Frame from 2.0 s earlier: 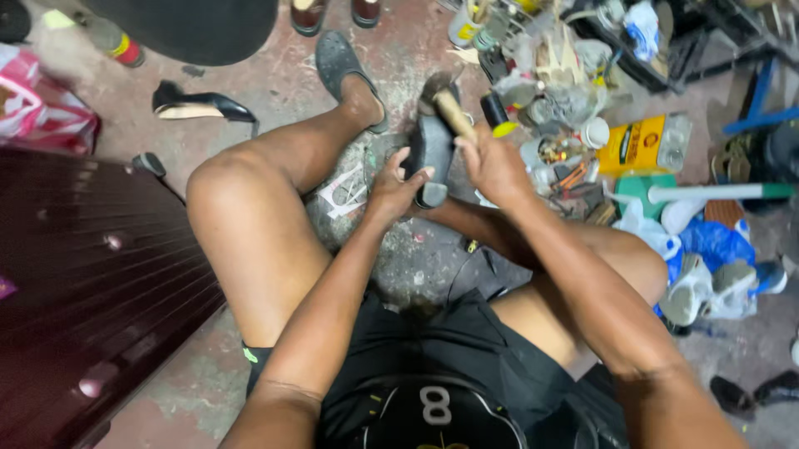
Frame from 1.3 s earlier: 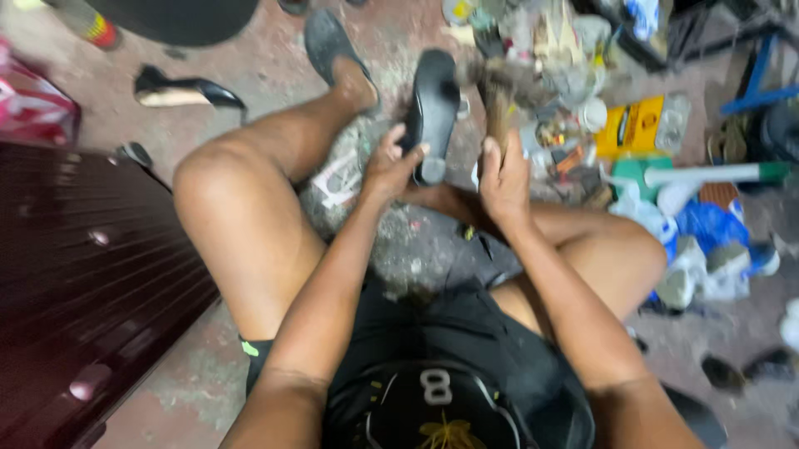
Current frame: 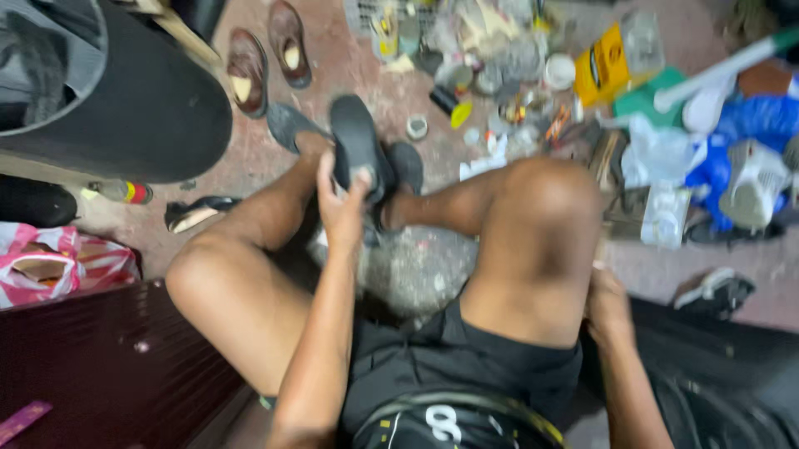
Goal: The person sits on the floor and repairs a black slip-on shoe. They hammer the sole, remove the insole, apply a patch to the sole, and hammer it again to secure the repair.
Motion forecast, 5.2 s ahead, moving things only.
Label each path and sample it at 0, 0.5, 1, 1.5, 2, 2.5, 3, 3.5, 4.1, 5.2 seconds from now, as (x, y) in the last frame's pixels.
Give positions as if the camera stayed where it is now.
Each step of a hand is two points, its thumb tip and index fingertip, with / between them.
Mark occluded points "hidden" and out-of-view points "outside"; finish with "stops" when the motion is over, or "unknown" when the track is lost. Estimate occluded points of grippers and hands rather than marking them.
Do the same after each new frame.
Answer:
black low-heeled slip-on shoe: (357, 147) (350, 68) (493, 161) (440, 223) (404, 249) (374, 235) (377, 238) (388, 248) (423, 264) (403, 274)
left hand: (370, 171)/(334, 146) (386, 144)/(321, 95) (484, 262)/(446, 224) (361, 262)/(367, 203) (337, 215)/(362, 202) (282, 203)/(294, 196) (313, 209)/(309, 205) (334, 239)/(318, 229) (423, 278)/(408, 238) (385, 242)/(381, 222)
right hand: (593, 264)/(582, 274) (520, 293)/(521, 295) (534, 244)/(588, 177) (425, 269)/(453, 214) (408, 284)/(429, 243) (449, 238)/(423, 216) (463, 222)/(424, 246) (488, 231)/(455, 199) (455, 284)/(440, 216) (442, 245)/(429, 225)

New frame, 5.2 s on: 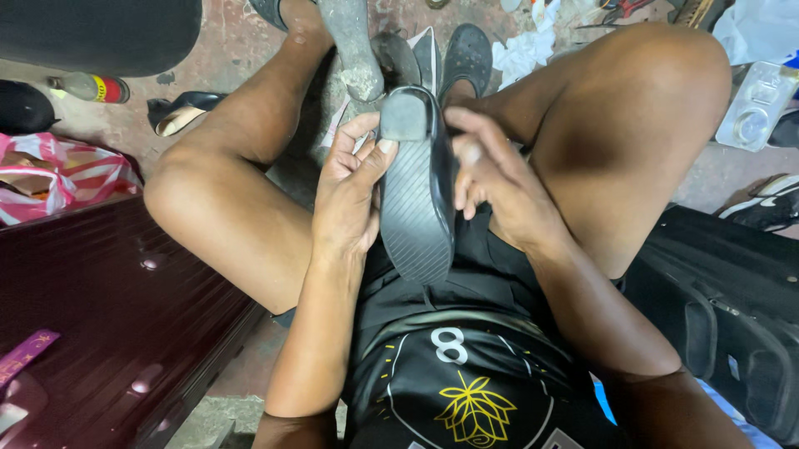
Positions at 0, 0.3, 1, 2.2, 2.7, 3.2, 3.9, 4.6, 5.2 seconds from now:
black low-heeled slip-on shoe: (416, 185) (420, 178) (421, 171) (432, 163) (453, 151) (536, 190) (406, 208) (394, 202) (414, 218)
left hand: (392, 144)/(385, 116) (377, 144)/(379, 115) (387, 164)/(368, 112) (445, 180)/(412, 101) (493, 206)/(516, 128) (469, 305)/(394, 178) (448, 273)/(435, 245) (473, 274)/(471, 270) (492, 276)/(500, 258)
right hand: (467, 146)/(449, 118) (435, 177)/(433, 157) (446, 167)/(433, 152) (469, 153)/(415, 150) (511, 136)/(453, 154) (579, 174)/(479, 205) (540, 212)/(420, 224) (466, 193)/(424, 224) (470, 195)/(429, 229)

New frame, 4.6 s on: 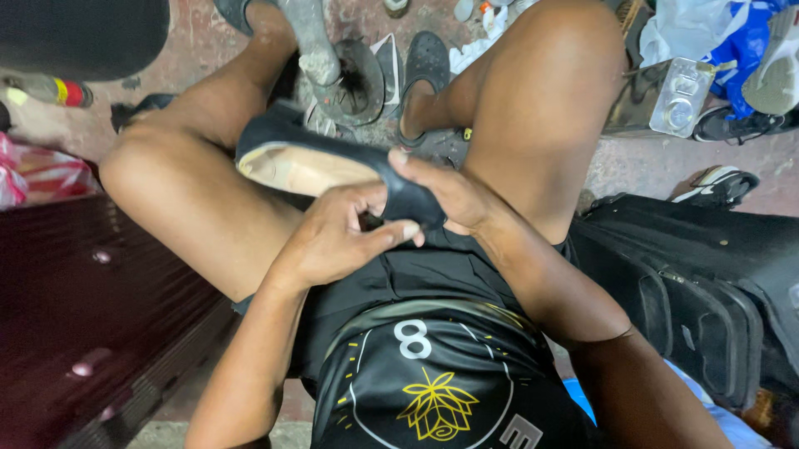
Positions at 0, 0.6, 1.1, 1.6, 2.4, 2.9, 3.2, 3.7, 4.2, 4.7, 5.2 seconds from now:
black low-heeled slip-on shoe: (337, 168) (354, 180) (573, 29) (566, 122) (549, 135) stops
black low-heeled slip-on shoe: (137, 110) (137, 110) (137, 110) (137, 110) (137, 110) (137, 110) (137, 110) (137, 110) (137, 110) (145, 97) (145, 93)
left hand: (411, 230)/(411, 227) (427, 229)/(436, 215) (346, 166)/(328, 136) (193, 108)/(176, 92) (217, 66)/(213, 69) (221, 51)/(225, 58) (236, 46)/(241, 56) (238, 55)/(228, 31) (232, 50)/(229, 37) (143, 84)/(145, 77) (83, 90)/(109, 77)
right hand: (404, 158)/(369, 193) (405, 156)/(374, 197) (727, 69)/(582, 47) (576, 146)/(557, 141) (532, 174)/(511, 179) (517, 185)/(512, 183) (577, 95)/(576, 79) (396, 69)/outside (384, 59)/outside (457, 48)/outside (432, 54)/outside

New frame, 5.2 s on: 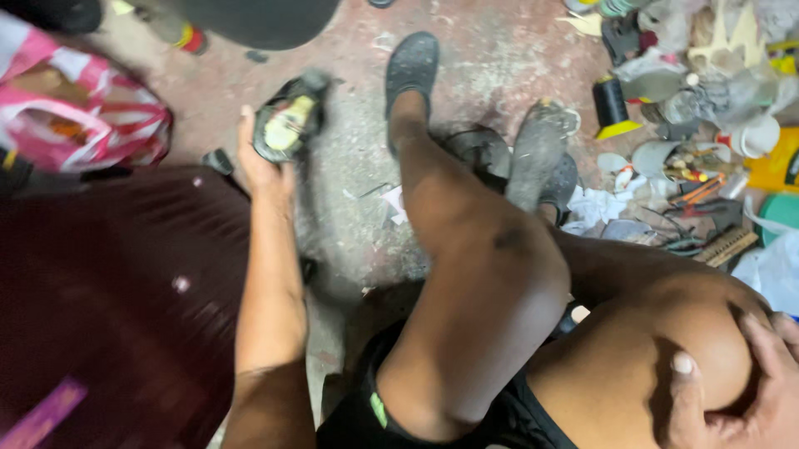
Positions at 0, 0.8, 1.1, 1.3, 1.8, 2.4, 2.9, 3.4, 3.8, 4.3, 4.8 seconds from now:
black low-heeled slip-on shoe: (290, 118) (424, 274) (510, 399) (532, 433) (623, 330) outside (407, 257) (408, 254) (431, 254) (397, 270) (322, 313)
left hand: (237, 103)/(269, 98) (299, 258)/(380, 263) (377, 363)/(498, 395) (419, 347)/(533, 432) outside/(649, 346) outside/(547, 434) (443, 268)/(435, 202) (430, 225)/(443, 185) (432, 238)/(465, 206) (390, 288)/(426, 237) (333, 326)/(372, 260)
right hand: (679, 356)/(747, 329) (626, 389)/(729, 359) outside outside (623, 442)/(743, 405) outside (770, 434)/(796, 356) (711, 277)/(649, 247) (646, 234)/(603, 219) (702, 232)/(660, 217) (743, 280)/(704, 262)

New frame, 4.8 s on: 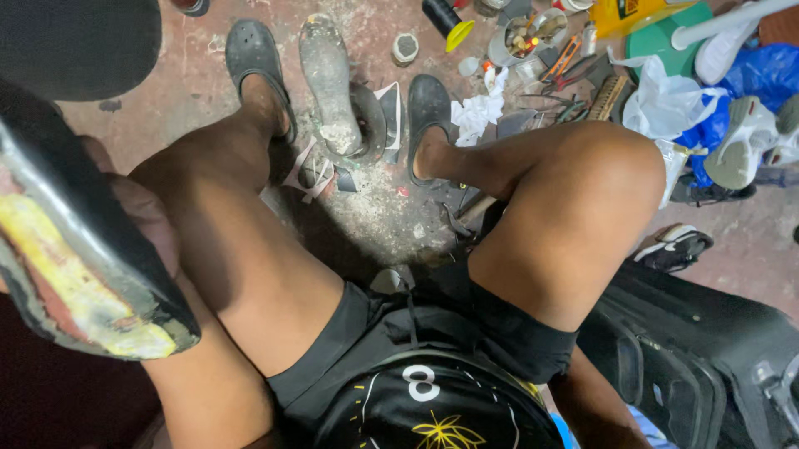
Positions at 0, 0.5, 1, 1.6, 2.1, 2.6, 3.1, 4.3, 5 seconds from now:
black low-heeled slip-on shoe: (75, 243) (110, 251) (183, 252) (277, 151) (287, 153) (121, 222) (33, 270) (48, 251) (95, 230)
black ribbed rubber sole patch: hidden hidden hidden hidden hidden hidden hidden outside (688, 43)
left hand: (3, 218)/(61, 168) (63, 208)/(106, 165) (102, 161)/(147, 128) (175, 88)/(256, 66) (196, 86)/(274, 75) outside/(40, 122) outside outside outside/(33, 136)
right hand: (576, 110)/(548, 112) (528, 136)/(507, 143) (480, 227)/(465, 234) (507, 188)/(496, 195) (467, 180)/(496, 102) (417, 179)/(423, 106) (253, 110)/(227, 38) outside (772, 40)/outside

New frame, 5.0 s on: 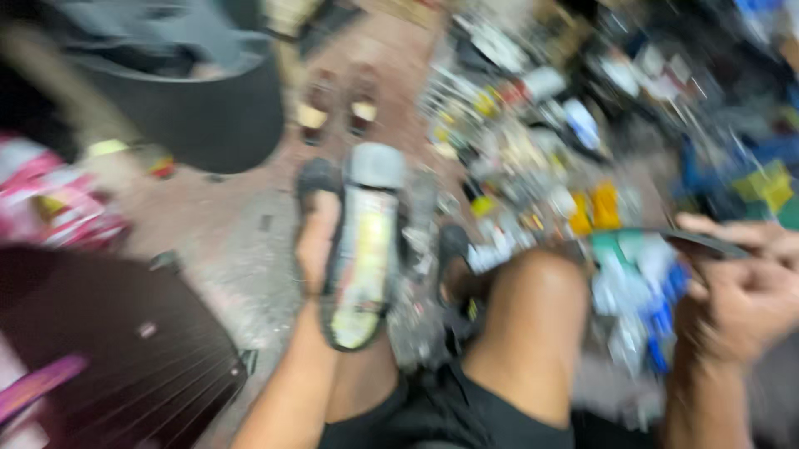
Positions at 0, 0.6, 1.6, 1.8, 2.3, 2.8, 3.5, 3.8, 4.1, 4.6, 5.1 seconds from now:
black low-heeled slip-on shoe: (363, 247) (400, 255) (469, 236) (465, 251) (457, 298) (456, 340) (461, 350) (461, 349) (459, 349) stops
black ribbed rubber sole patch: (674, 238) (584, 333) (561, 310) (528, 304) (503, 363) (506, 397) (485, 375) (474, 370) (470, 367) stops
left hand: (319, 197)/(373, 193) (366, 209)/(406, 206) (442, 184)/(465, 184) (432, 197)/(464, 195) (426, 256)/(444, 256) (420, 300)/(443, 294) (429, 311)/(450, 301) (431, 320)/(442, 297) (433, 320)/(440, 295) (429, 324)/(437, 298) (428, 326)/(436, 298)
right hand: (707, 243)/(721, 253) (620, 419)/(613, 398) (572, 289)/(551, 240) (535, 285)/(524, 236) (506, 343)/(499, 308) (503, 378)/(495, 343) (485, 351)/(488, 328) (477, 354)/(482, 326) (472, 351)/(478, 323) (468, 349)/(474, 323) (468, 351)/(472, 326)

